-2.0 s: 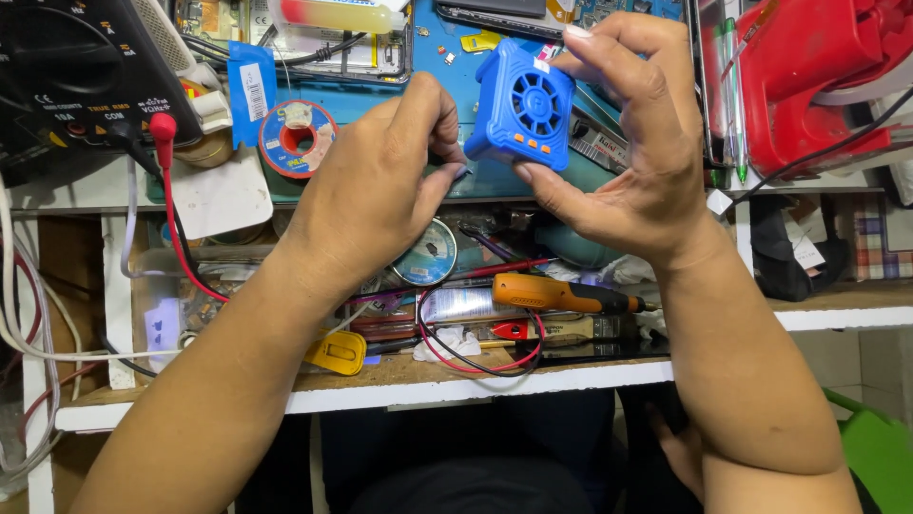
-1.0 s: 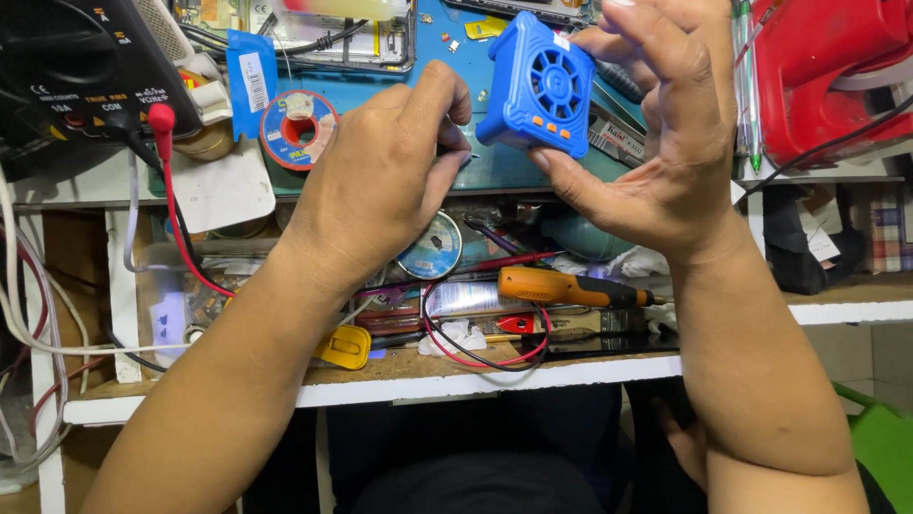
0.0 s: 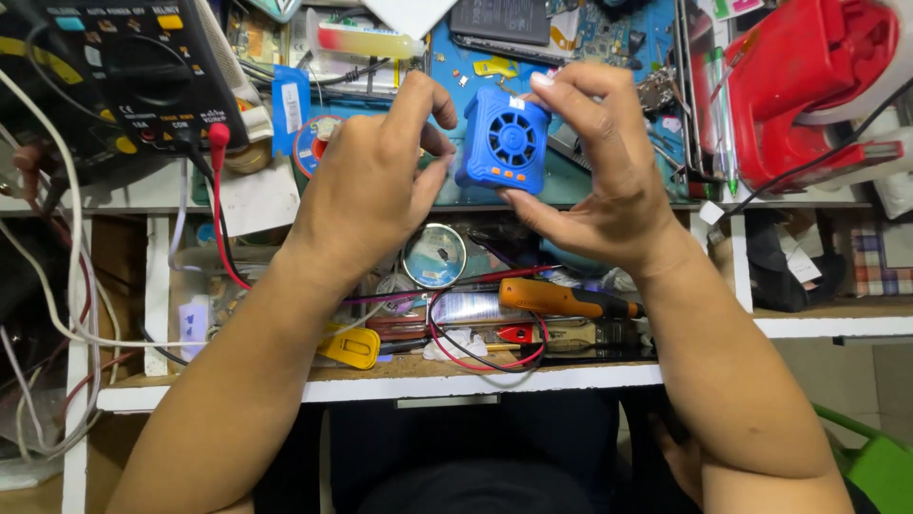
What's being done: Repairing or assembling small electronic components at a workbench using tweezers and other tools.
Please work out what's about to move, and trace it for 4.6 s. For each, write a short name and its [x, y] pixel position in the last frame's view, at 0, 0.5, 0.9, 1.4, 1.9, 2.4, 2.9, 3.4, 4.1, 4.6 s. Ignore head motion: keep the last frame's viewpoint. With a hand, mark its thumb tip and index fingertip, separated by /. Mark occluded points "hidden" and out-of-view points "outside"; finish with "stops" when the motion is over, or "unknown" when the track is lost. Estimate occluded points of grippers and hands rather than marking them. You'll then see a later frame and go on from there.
blue mini fan lamp with orange buttons: [505, 140] [486, 156] stops
left hand: [442, 166]/[440, 124] [506, 230]/[468, 94] [490, 241]/[471, 87] [496, 249]/[471, 90] [445, 178]/[420, 52] [432, 145]/[406, 78] [430, 101]/[403, 71] [439, 111]/[416, 80] [468, 129]/[442, 98] [467, 122]/[440, 92]
right hand: [503, 184]/[541, 85] [478, 206]/[507, 100] [487, 194]/[507, 96] [481, 192]/[495, 95] [519, 179]/[577, 82] [658, 90]/[686, 43] [688, 85]/[725, 31] [606, 92]/[605, 88] [559, 178]/[561, 164] [553, 165]/[551, 165]

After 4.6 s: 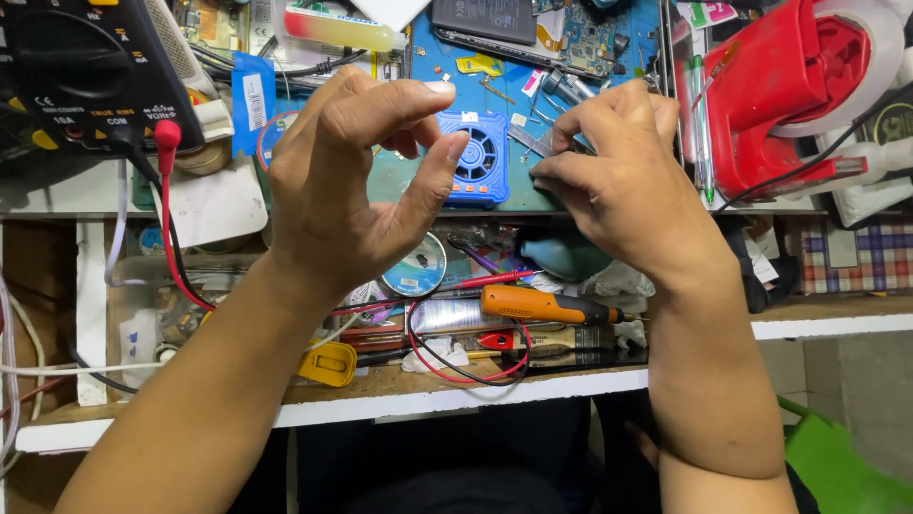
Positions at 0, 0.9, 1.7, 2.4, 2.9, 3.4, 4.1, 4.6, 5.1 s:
left hand: [460, 131]/[435, 99] [513, 181]/[478, 134] [500, 175]/[464, 127] [506, 181]/[473, 142] [506, 181]/[468, 134] [504, 178]/[469, 132] stops
right hand: [539, 172]/[537, 172] [531, 158]/[523, 147] [515, 167]/[511, 147] [511, 171]/[514, 153] [509, 173]/[515, 157] [511, 175]/[515, 160] [514, 168]/[516, 160] [515, 167]/[516, 151] [515, 167]/[519, 152]

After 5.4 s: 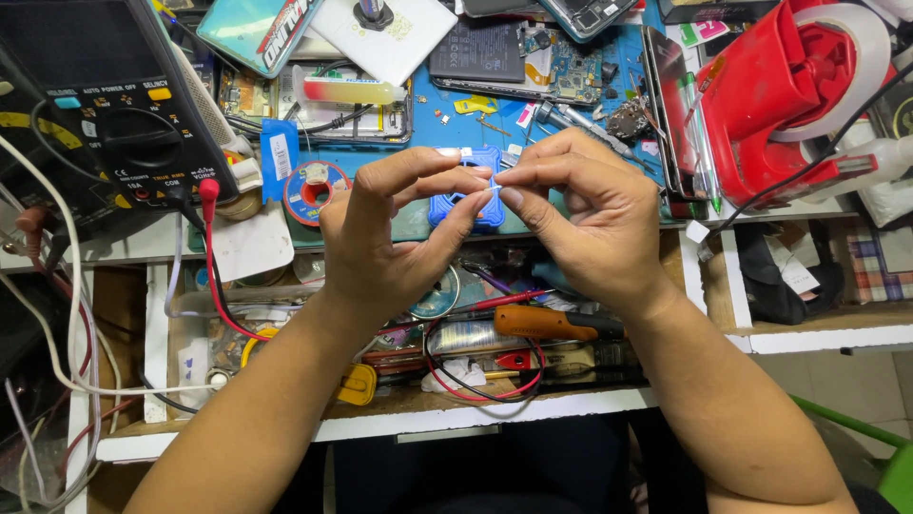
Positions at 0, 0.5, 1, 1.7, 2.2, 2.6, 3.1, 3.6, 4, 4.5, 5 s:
tiny white electronic component: [495, 186] [498, 191] [498, 195] [498, 195] [496, 191] [498, 189] [475, 167] [469, 161] [468, 156] [457, 150] [457, 151]
curved metal tweezers: hidden hidden hidden hidden hidden hidden [584, 166] [577, 154] [587, 130] [575, 94] [547, 143]
left hand: [488, 197]/[445, 159] [490, 201]/[448, 164] [495, 207]/[451, 168] [494, 204]/[454, 169] [497, 209]/[454, 165] [492, 204]/[448, 158] [466, 178]/[420, 132] [460, 171]/[415, 124] [458, 168]/[408, 118] [450, 161]/[387, 104] [442, 162]/[380, 94]
right hand: [502, 189]/[502, 177] [507, 192]/[502, 185] [502, 196]/[500, 187] [502, 195]/[504, 188] [508, 188]/[508, 189] [505, 191]/[504, 189] [629, 117]/[625, 114] [589, 180]/[590, 155] [608, 146]/[600, 129] [601, 131]/[595, 79] [551, 152]/[547, 131]

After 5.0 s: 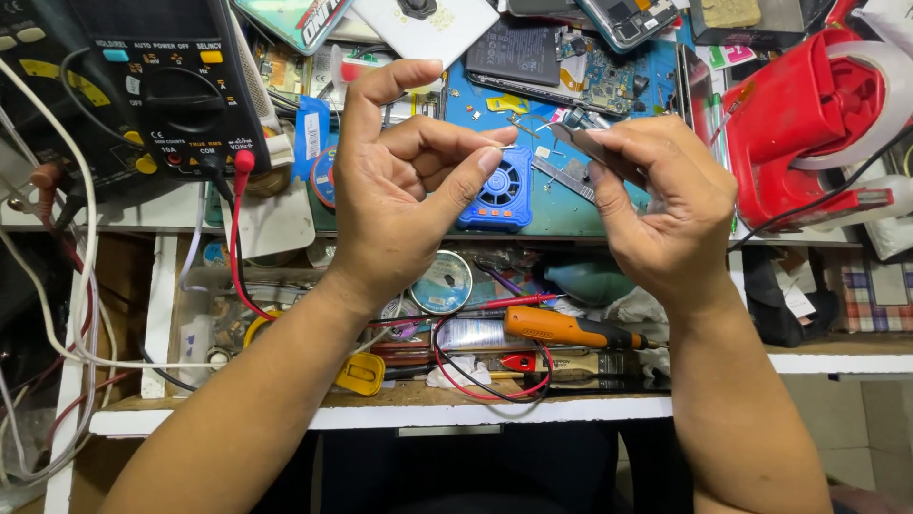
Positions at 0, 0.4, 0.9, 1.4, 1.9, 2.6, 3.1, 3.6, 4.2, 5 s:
tiny white electronic component: [508, 147] [515, 161] stops
curved metal tweezers: [596, 148] [583, 162] [585, 174] stops
left hand: [492, 157]/[438, 82] [500, 170]/[452, 79] stops
right hand: [594, 158]/[594, 137] [573, 169]/[577, 151] [570, 178]/[562, 146] stops

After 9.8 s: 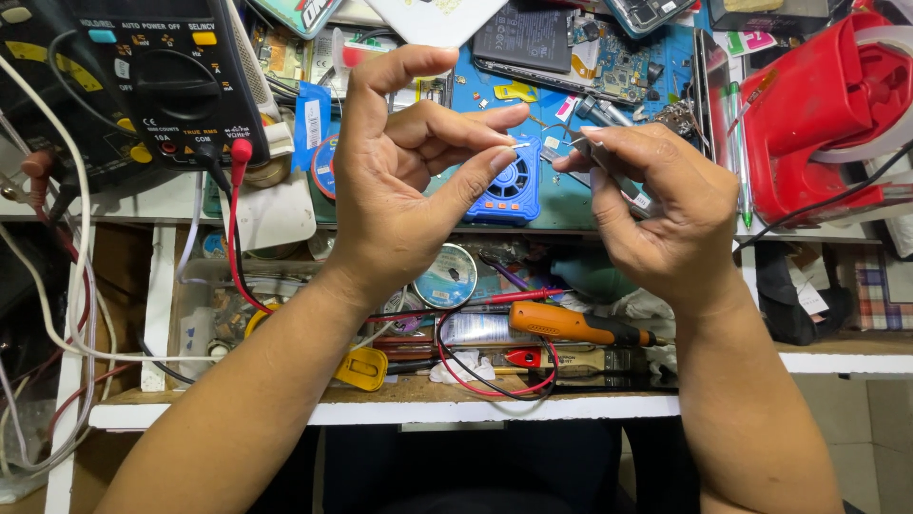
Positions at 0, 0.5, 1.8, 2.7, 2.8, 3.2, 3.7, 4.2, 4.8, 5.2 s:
blue mini fan lamp with orange buttons: [506, 181] [506, 181] [506, 181] [500, 177] [501, 178] [514, 164] [530, 162] [530, 163] [524, 168] [513, 174]
tiny white electronic component: [521, 144] [517, 151] [443, 148] [449, 175] [454, 177] hidden hidden hidden hidden hidden
curved metal tweezers: [611, 168] [619, 157] [575, 139] [571, 141] [570, 141] [587, 130] [601, 125] [600, 127] [593, 131] [579, 138]
left hand: [506, 156]/[448, 68] [511, 163]/[445, 80] [426, 151]/[405, 112] [428, 175]/[418, 150] [435, 177]/[424, 153] [457, 191]/[444, 172] [468, 190]/[458, 175] [469, 193]/[459, 173] [464, 195]/[458, 174] [457, 196]/[456, 172]
right hand: [594, 160]/[585, 137] [606, 157]/[604, 132] [498, 228]/[533, 122] [502, 221]/[528, 120] [503, 220]/[529, 119] [514, 212]/[546, 112] [525, 210]/[559, 112] [523, 214]/[558, 111] [518, 217]/[550, 114] [510, 222]/[538, 120]

